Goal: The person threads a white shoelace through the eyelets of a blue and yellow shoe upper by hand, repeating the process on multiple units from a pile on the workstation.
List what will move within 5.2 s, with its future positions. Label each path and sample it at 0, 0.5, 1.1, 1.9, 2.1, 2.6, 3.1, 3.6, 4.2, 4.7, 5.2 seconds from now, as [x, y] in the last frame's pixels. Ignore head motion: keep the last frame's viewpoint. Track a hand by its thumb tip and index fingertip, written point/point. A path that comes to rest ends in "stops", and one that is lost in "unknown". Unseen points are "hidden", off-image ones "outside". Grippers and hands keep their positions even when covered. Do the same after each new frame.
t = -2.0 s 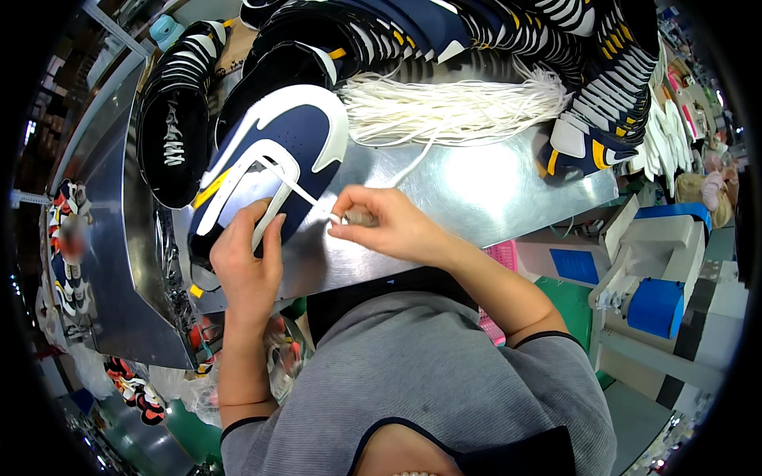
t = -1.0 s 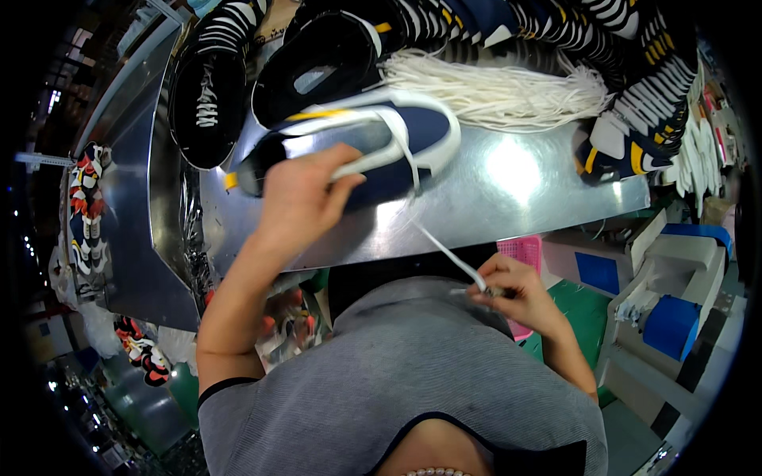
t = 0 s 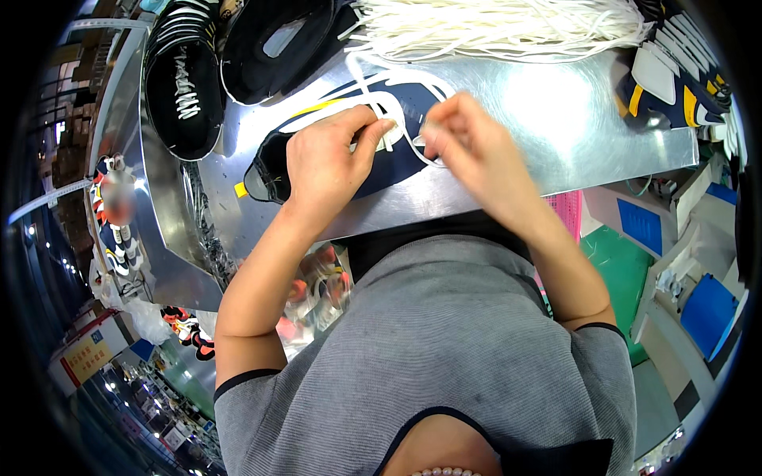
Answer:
navy, white and yellow shoe upper: [357, 137] [364, 133] [355, 141] [342, 129] [343, 129] [356, 131] [359, 131] [366, 132] [373, 121] [366, 112] [351, 115]
white shoelace: [379, 107] [382, 102] [409, 161] [405, 188] [405, 189] [401, 178] [399, 168] [412, 165] [353, 95] [358, 163] [410, 118]
small lacing awl: [426, 142] [430, 150] [446, 173] [463, 99] [464, 99] [465, 106] [483, 106] [479, 101] [506, 83] [483, 86] [460, 97]
left hand: [390, 123]/[372, 132] [388, 126]/[371, 130] [366, 183]/[387, 158] [389, 153]/[393, 154] [390, 157]/[396, 165] [369, 131]/[371, 129] [326, 139]/[326, 131] [379, 130]/[380, 123] [198, 163]/[195, 165] [324, 216]/[321, 208] [362, 121]/[342, 85]
right hand: [421, 133]/[433, 122] [416, 153]/[428, 148] [437, 180]/[445, 162] [413, 120]/[448, 83] [419, 118]/[453, 91] [422, 120]/[447, 105] [435, 113]/[462, 98] [440, 108]/[458, 95] [460, 76]/[481, 73] [458, 80]/[476, 84] [411, 106]/[403, 93]

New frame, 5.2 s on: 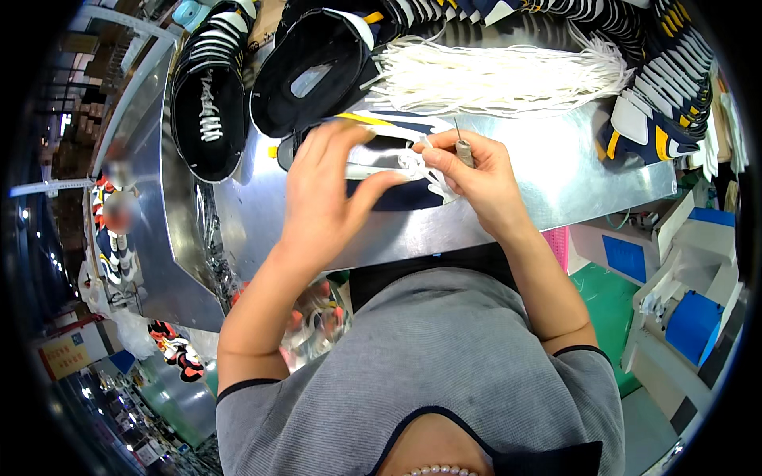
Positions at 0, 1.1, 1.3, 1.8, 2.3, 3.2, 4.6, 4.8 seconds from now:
navy, white and yellow shoe upper: [375, 161] [373, 187] [373, 189] [376, 190] [386, 193] [374, 190] [377, 215] [385, 217]
white shoelace: [423, 167] [416, 193] [417, 193] [420, 191] [420, 175] [404, 185] [412, 219] [422, 237]
small lacing awl: [463, 151] [446, 177] hidden hidden hidden [430, 220] hidden [456, 227]
left hand: [384, 167]/[370, 135] [393, 176]/[390, 164] [401, 190]/[399, 176] [393, 184]/[385, 170] [240, 219]/[271, 191] [389, 209]/[374, 196] [395, 257]/[394, 253] [397, 265]/[397, 258]
right hand: [424, 157]/[417, 145] [420, 176]/[423, 168] [406, 180]/[409, 154] [418, 156]/[418, 151] [421, 137]/[421, 139] [420, 221]/[425, 213] [418, 246]/[425, 233] [434, 236]/[434, 226]

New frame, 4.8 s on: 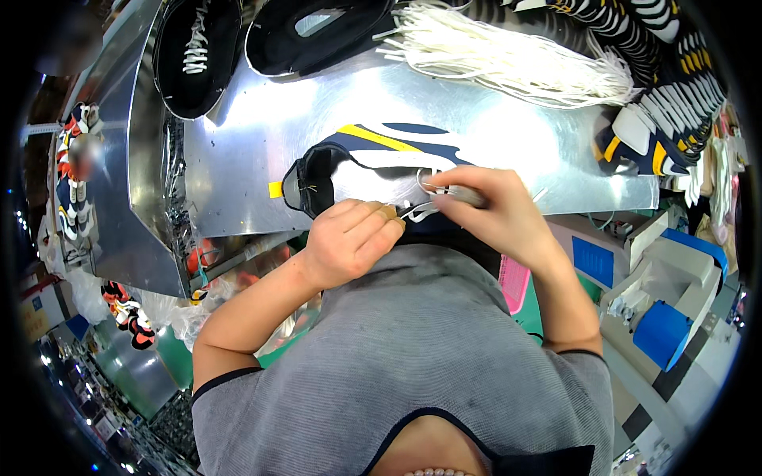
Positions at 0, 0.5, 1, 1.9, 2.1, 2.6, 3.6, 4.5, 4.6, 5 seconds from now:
navy, white and yellow shoe upper: [383, 174] [399, 186] [391, 191] [397, 192] [400, 189] [396, 189] [390, 173] [414, 148] [418, 121] [408, 87]
white shoelace: [423, 200] [442, 195] [424, 197] [441, 209] [443, 207] [439, 205] [431, 180] [447, 150] [456, 146] [438, 108]
small lacing awl: [462, 195] [513, 116] [446, 156] [472, 162] [462, 164] [439, 154] hidden [470, 196] [475, 222] [490, 243]
left hand: [388, 229]/[393, 220] [396, 238]/[401, 230] [392, 164]/[385, 143] [414, 172]/[399, 150] [409, 167]/[401, 147] [416, 185]/[397, 153] [385, 161]/[380, 125] [421, 183]/[419, 162] [422, 153]/[416, 140] [409, 123]/[405, 114]
right hand: [437, 201]/[437, 191] [489, 118]/[481, 110] [419, 163]/[417, 163] [446, 177]/[446, 172] [450, 185]/[452, 179] [421, 176]/[423, 165] [456, 174]/[457, 159] [461, 201]/[472, 192] [463, 228]/[471, 218] [461, 262]/[451, 235]

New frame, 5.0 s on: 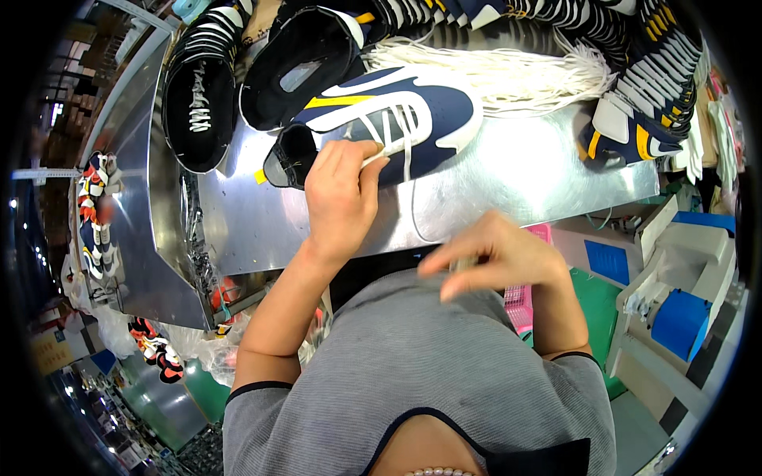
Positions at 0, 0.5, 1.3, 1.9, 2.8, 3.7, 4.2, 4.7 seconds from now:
navy, white and yellow shoe upper: [375, 129] [380, 120] [379, 165] [383, 162] [376, 163] [392, 182] [382, 186] [385, 184]
white shoelace: [405, 143] [412, 133] [414, 157] [424, 154] [391, 187] [417, 183] [413, 190] [416, 192]
small lacing awl: [467, 261] [445, 224] [445, 141] [448, 194] [405, 190] [470, 147] [434, 155] [450, 180]
left hand: [382, 160]/[376, 154] [385, 157]/[382, 137] [410, 185]/[397, 168] [411, 182]/[390, 174] [392, 207]/[394, 199] [406, 206]/[392, 169] [401, 166]/[384, 146] [401, 178]/[386, 147]
right hand: [438, 280]/[431, 257] [414, 224]/[417, 215] [414, 138]/[425, 132] [438, 195]/[449, 190] [421, 194]/[411, 174] [438, 149]/[435, 135] [410, 160]/[410, 147] [431, 179]/[440, 172]

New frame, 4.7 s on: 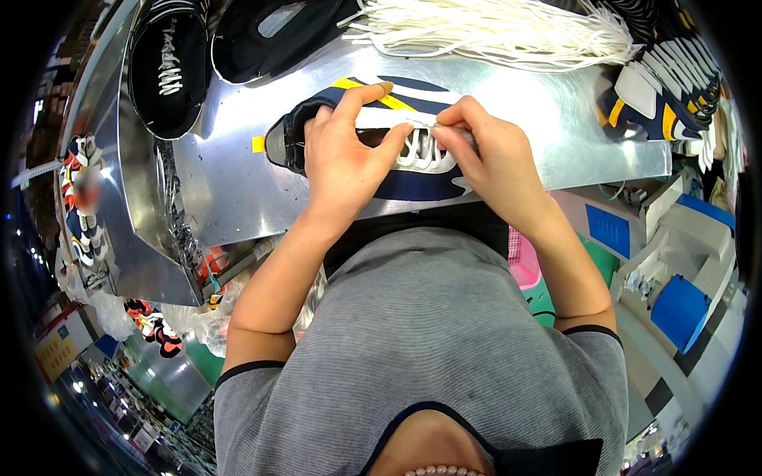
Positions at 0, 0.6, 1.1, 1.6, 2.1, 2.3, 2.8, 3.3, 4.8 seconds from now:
navy, white and yellow shoe upper: [381, 138] [380, 130] [381, 133] [391, 128] [385, 136] [377, 139] [378, 136] [379, 138] [290, 141]
white shoelace: [419, 148] [409, 131] [400, 132] [397, 133] [409, 133] [398, 136] [405, 127] [404, 130] [329, 124]
small lacing awl: [460, 134] [467, 116] [459, 140] [424, 282] [434, 172] [442, 152] [434, 173] hidden [384, 89]
left hand: [401, 131]/[383, 95] [385, 129]/[366, 81] [383, 137]/[372, 90] [383, 94]/[376, 77] [375, 171]/[367, 147] [375, 164]/[367, 145] [386, 166]/[371, 149] [391, 182]/[385, 163] [232, 184]/[247, 154]
right hand: [437, 133]/[448, 125] [444, 122]/[448, 112] [432, 133]/[421, 111] [388, 243]/[386, 241] [405, 176]/[413, 170] [394, 152]/[403, 148] [422, 171]/[432, 164] [407, 168]/[423, 165] [369, 99]/[372, 102]

